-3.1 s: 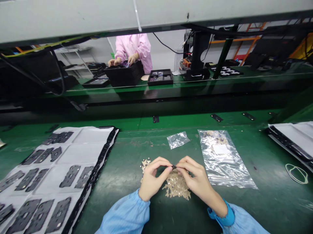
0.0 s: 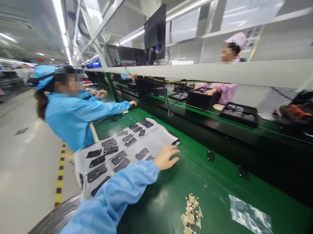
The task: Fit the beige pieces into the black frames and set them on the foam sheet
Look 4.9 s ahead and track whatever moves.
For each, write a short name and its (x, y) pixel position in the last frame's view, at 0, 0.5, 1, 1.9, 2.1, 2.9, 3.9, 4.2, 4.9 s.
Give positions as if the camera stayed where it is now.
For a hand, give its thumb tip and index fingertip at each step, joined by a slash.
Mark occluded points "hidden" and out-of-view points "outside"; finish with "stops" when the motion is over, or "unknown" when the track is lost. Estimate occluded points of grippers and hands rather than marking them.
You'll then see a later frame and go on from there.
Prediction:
black plastic frame: (142, 153) (142, 153) (162, 192) outside (182, 209) (182, 204) (176, 204) (175, 205) outside
left hand: (176, 159)/(179, 153) (133, 161)/(134, 158) (149, 189)/(152, 195) outside (192, 216)/(189, 215) (189, 209)/(188, 214) (187, 216)/(188, 210) (187, 212)/(188, 212) outside

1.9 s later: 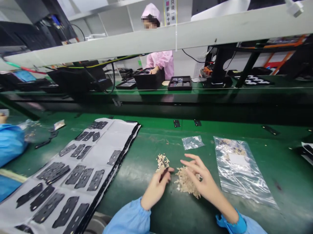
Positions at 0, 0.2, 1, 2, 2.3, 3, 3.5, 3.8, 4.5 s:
black plastic frame: (164, 174) (155, 166) (155, 163) (149, 166) (147, 166) (177, 162) (177, 164) stops
left hand: (171, 171)/(173, 174) (161, 164)/(159, 165) (158, 162)/(159, 165) (157, 166)/(157, 163) (155, 163)/(156, 163) (187, 161)/(187, 164) (186, 163)/(185, 168) (185, 165)/(185, 169) (185, 167)/(185, 170)
right hand: (188, 171)/(180, 165) (188, 167)/(182, 167) (184, 172)/(178, 173) (162, 165)/(158, 166) (165, 162)/(160, 159) (189, 160)/(189, 159) (190, 163)/(187, 165) (188, 164)/(186, 167) (188, 165)/(186, 168)

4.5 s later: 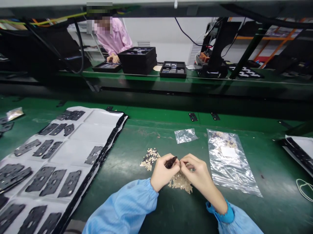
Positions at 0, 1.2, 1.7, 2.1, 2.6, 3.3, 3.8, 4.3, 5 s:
black plastic frame: (170, 162) (170, 159) (170, 161) (170, 163) (175, 167) (173, 167) (168, 160) (169, 159) (169, 151)
small beige-backed piece: (179, 161) (180, 159) (181, 160) (179, 162) (190, 152) (183, 157) (182, 157) (182, 159) hidden
left hand: (178, 164)/(179, 167) (179, 161)/(179, 161) (179, 160)/(180, 162) (177, 162)/(179, 165) (177, 166)/(181, 168) (180, 164)/(184, 161) (178, 158)/(181, 156) (178, 159)/(180, 159) (171, 151)/(170, 146)
right hand: (182, 162)/(179, 166) (183, 161)/(181, 160) (183, 160)/(183, 162) (181, 163)/(179, 166) (193, 152)/(192, 153) (184, 158)/(185, 161) (185, 157)/(183, 157) (184, 159)/(184, 161) (183, 159)/(178, 166)

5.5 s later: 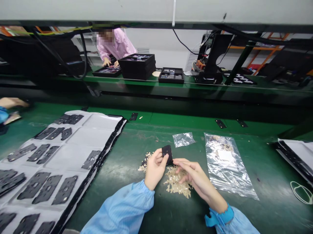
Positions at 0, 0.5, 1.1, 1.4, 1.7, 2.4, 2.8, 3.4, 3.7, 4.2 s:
black plastic frame: (167, 155) (167, 155) (170, 156) (171, 157) (171, 157) (171, 158) (171, 159) (171, 164) (171, 164) (169, 166)
left hand: (170, 154)/(169, 150) (170, 155)/(169, 150) (172, 157)/(172, 152) (173, 158)/(173, 153) (173, 158)/(173, 153) (174, 158)/(173, 153) (173, 159)/(173, 154) (174, 160)/(176, 158) (175, 163)/(177, 163) (175, 166)/(179, 166)
right hand: (180, 162)/(173, 162) (180, 163)/(176, 162) (181, 162)/(177, 164) (177, 164)/(177, 166) (177, 163)/(177, 166) (178, 164)/(178, 167) (181, 165)/(178, 162) (178, 165)/(177, 164) (179, 165)/(175, 166) (185, 168)/(176, 166)

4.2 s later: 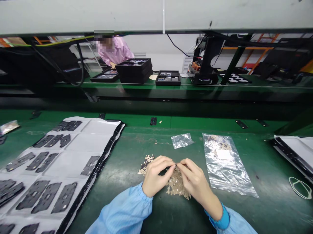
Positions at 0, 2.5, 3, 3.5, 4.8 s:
black plastic frame: (169, 168) (208, 124) stops
black plastic frame: (102, 116) hidden (122, 115) (144, 111) (146, 120)
black plastic frame: (90, 165) hidden hidden hidden (67, 176)
left hand: (174, 167)/(177, 167) (116, 111)/(114, 111) (121, 112)/(120, 112) (143, 107)/(150, 108) (85, 166)/(83, 165)

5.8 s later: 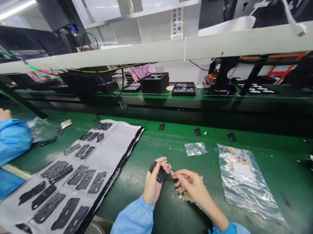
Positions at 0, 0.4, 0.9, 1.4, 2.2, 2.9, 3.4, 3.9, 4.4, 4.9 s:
black plastic frame: (157, 172) (150, 172) (150, 169) (148, 168) (168, 179) (174, 169) (178, 169) (174, 166) (177, 170) (179, 174)
small beige-backed piece: hidden hidden hidden hidden (178, 174) (185, 169) (188, 170) (184, 165) (189, 171) (187, 171)
left hand: (158, 163)/(164, 159) (157, 171)/(155, 171) (157, 170)/(155, 172) (155, 167)/(155, 169) (178, 176)/(178, 178) (182, 170)/(184, 174) (187, 172)/(189, 175) (184, 168)/(184, 168) (189, 171)/(189, 173) (186, 171)/(189, 174)
right hand: (177, 174)/(174, 175) (183, 168)/(180, 171) (182, 168)/(180, 172) (182, 169)/(180, 172) (181, 175)/(179, 175) (187, 169)/(185, 173) (190, 170)/(187, 174) (198, 180)/(187, 178) (189, 169)/(189, 172) (188, 171)/(187, 174)

